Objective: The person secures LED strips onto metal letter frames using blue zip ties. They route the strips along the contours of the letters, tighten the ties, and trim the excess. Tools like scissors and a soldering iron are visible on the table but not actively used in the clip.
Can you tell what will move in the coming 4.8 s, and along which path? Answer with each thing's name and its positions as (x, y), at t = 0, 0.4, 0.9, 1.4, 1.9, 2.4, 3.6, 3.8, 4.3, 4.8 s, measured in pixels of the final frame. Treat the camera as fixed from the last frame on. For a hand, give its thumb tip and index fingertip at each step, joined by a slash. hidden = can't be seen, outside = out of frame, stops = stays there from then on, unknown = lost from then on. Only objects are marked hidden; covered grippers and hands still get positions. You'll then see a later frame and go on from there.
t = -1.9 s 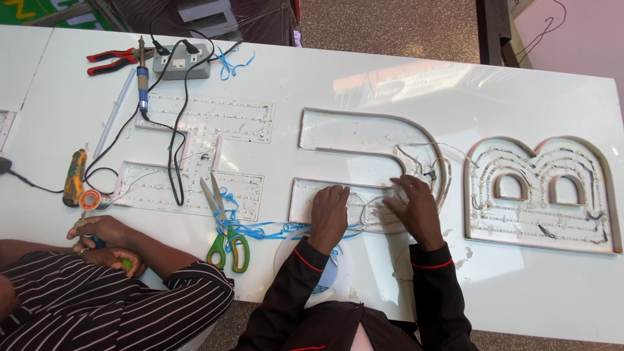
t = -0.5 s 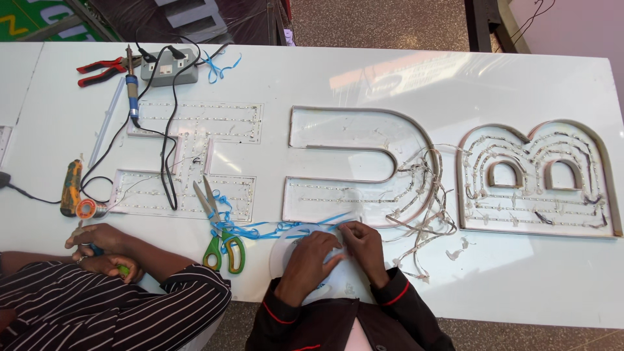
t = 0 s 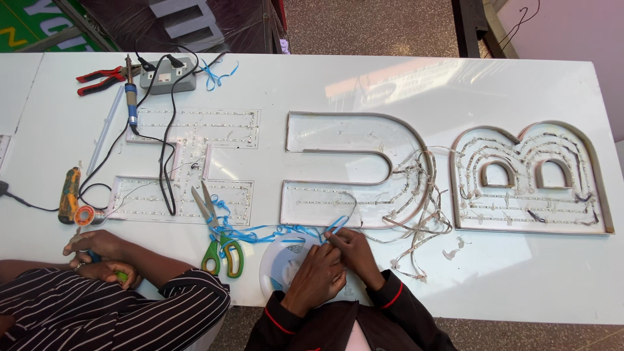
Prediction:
white plastic LED strip reel: (300, 268) (307, 269) (306, 263) (315, 267) (320, 268) (295, 282) (313, 266) (293, 256) (266, 293) (267, 294)
white LED strip: (349, 213) (363, 210) (360, 219) (348, 221) (345, 225) (347, 222) (353, 217) (359, 217) (355, 234) (360, 236)
long blue backing ribbon: (297, 234) (307, 236) (332, 234) (338, 236) (341, 228) (344, 212) (349, 206) (351, 205) (345, 205) (359, 238)
left hand: (343, 269)/(337, 273) (325, 264)/(309, 274) (340, 237)/(344, 237) (352, 253)/(335, 228) (336, 250)/(320, 227) (320, 264)/(318, 250) (352, 241)/(339, 229) (328, 265)/(337, 219) (321, 263)/(307, 257) (315, 277)/(305, 265)
right hand: (327, 233)/(338, 246) (378, 198)/(371, 211) (364, 222)/(358, 218) (351, 225)/(338, 232) (366, 214)/(350, 220) (382, 205)/(368, 207) (377, 201)/(368, 207) (398, 192)/(388, 193) (431, 188)/(403, 181) (313, 275)/(313, 265)

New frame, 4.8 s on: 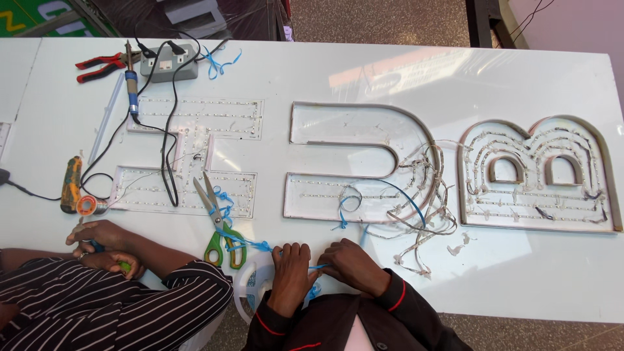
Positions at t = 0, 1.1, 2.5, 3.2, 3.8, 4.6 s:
white plastic LED strip reel: (270, 289) (277, 271) stops
white LED strip: (365, 232) (344, 231) (346, 204) (391, 218) (396, 240) (360, 186)
long blue backing ribbon: (363, 234) (378, 213) (379, 200) (413, 198) (412, 234) (374, 218)
left hand: (318, 272)/(308, 260) (324, 247)/(327, 248) (333, 232)/(335, 227) (380, 227)/(383, 218) (382, 240)/(371, 241) (361, 212)/(344, 188)
right hand: (317, 270)/(317, 260) (336, 262)/(336, 227) (347, 191)/(354, 189) (413, 206)/(425, 221) (428, 219)/(434, 217) (377, 188)/(378, 190)

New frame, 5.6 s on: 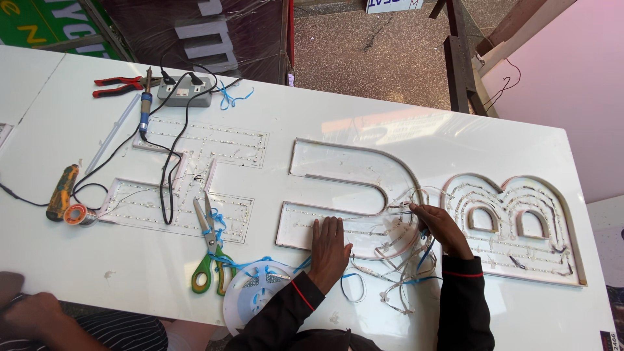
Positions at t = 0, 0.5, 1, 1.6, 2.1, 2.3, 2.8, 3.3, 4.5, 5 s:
long blue backing ribbon: (414, 273) (358, 282) stops
left hand: (353, 244)/(342, 222) (355, 244)/(342, 222) (355, 243)/(342, 222) (357, 243)/(345, 221) (360, 241)/(342, 219) (359, 241)/(340, 217) (357, 241)/(338, 214) (349, 237)/(325, 210) (343, 232)/(306, 211) (373, 242)/(348, 214)
right hand: (411, 207)/(420, 226) (392, 233)/(390, 219) (374, 223)/(382, 235) (391, 222)/(403, 231) (397, 222)/(406, 233) (401, 223)/(405, 235) (401, 223)/(415, 232) (395, 226)/(416, 234) (394, 223)/(410, 233) (393, 223)/(407, 233)

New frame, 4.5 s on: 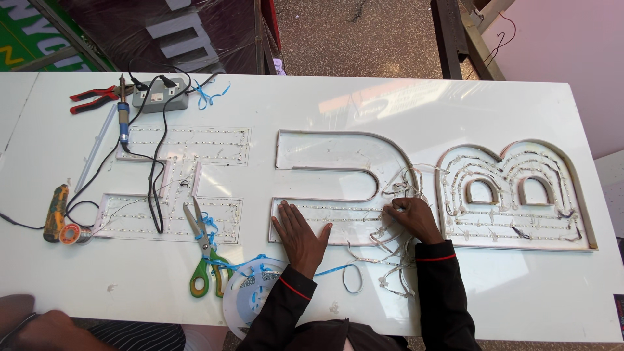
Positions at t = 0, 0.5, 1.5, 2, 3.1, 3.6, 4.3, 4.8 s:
white LED strip: (357, 209) (358, 209) (360, 206) (382, 205) (383, 206) (383, 206) (396, 202) (400, 203)
long blue backing ribbon: (346, 270) (346, 270) (346, 270) (421, 210) (420, 213) (402, 196) (419, 206) (454, 180)
left hand: (333, 224)/(293, 206) (362, 232)/(336, 205) (385, 224)/(375, 211) (382, 229)/(373, 219) (381, 228)/(372, 210) (379, 224)/(373, 209) (384, 208)/(384, 206) (384, 206)/(386, 205)
right hand: (387, 208)/(403, 217) (385, 208)/(401, 216) (385, 205)/(402, 214) (417, 183)/(424, 187) (429, 197)/(427, 197) (402, 202)/(409, 208) (428, 187)/(426, 183) (491, 155)/(510, 144)

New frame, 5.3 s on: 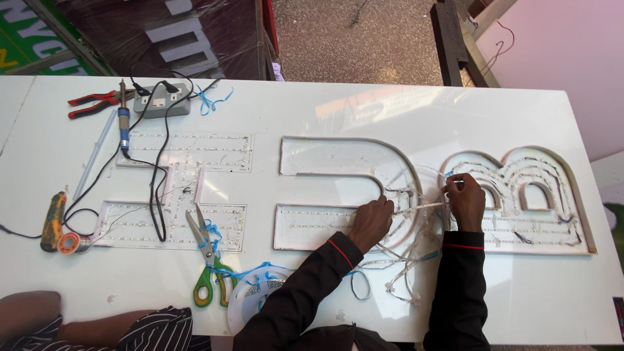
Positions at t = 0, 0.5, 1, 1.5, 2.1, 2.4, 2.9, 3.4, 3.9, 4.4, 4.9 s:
white LED strip: (405, 210) (389, 204) (397, 206) (406, 202) (398, 206) (391, 205) (387, 204) stops
left hand: (389, 216)/(387, 214) (388, 217)/(386, 215) (388, 215)/(389, 207) (367, 170)/(369, 173) (330, 140)/(339, 124) (380, 198)/(385, 194) (377, 208)/(377, 206) (385, 237)/(381, 219) (388, 239)/(383, 222) (390, 240)/(385, 220) (390, 241)/(387, 219)
right hand: (448, 180)/(448, 181) (393, 191)/(389, 179) (440, 187)/(443, 178) (421, 200)/(423, 189) (403, 209)/(400, 203) (394, 212)/(400, 217) (390, 208)/(395, 208) (396, 204)/(397, 203) (391, 200)/(390, 199) stops

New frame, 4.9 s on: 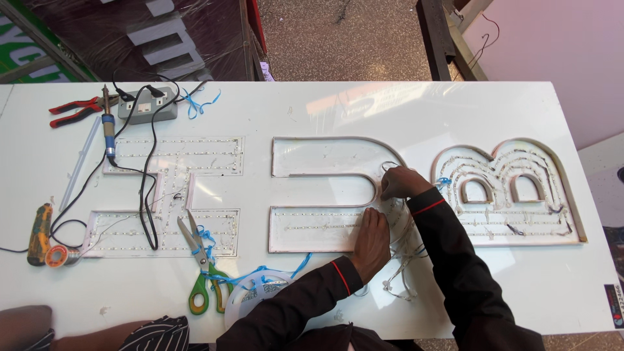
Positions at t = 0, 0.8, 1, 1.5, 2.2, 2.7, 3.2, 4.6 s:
white LED strip: (379, 202) (382, 202) (382, 202) (380, 200) (380, 201) (380, 196) (381, 195) (386, 182)
long blue backing ribbon: (443, 183) (443, 183) (443, 183) (443, 183) (443, 183) (443, 183) (443, 183) (426, 203)
left hand: (386, 238)/(383, 216) (390, 232)/(382, 216) (389, 232)/(382, 216) (389, 233)/(383, 213) (389, 231)/(385, 209) (392, 232)/(384, 209) (398, 231)/(390, 204) (381, 177)/(385, 173)
right hand: (381, 196)/(382, 193) (388, 199)/(392, 197) (390, 197)/(394, 195) (384, 195)/(387, 192) (385, 194)/(389, 183) (387, 183)/(388, 178) (384, 183)/(384, 178) (398, 183)/(394, 171)

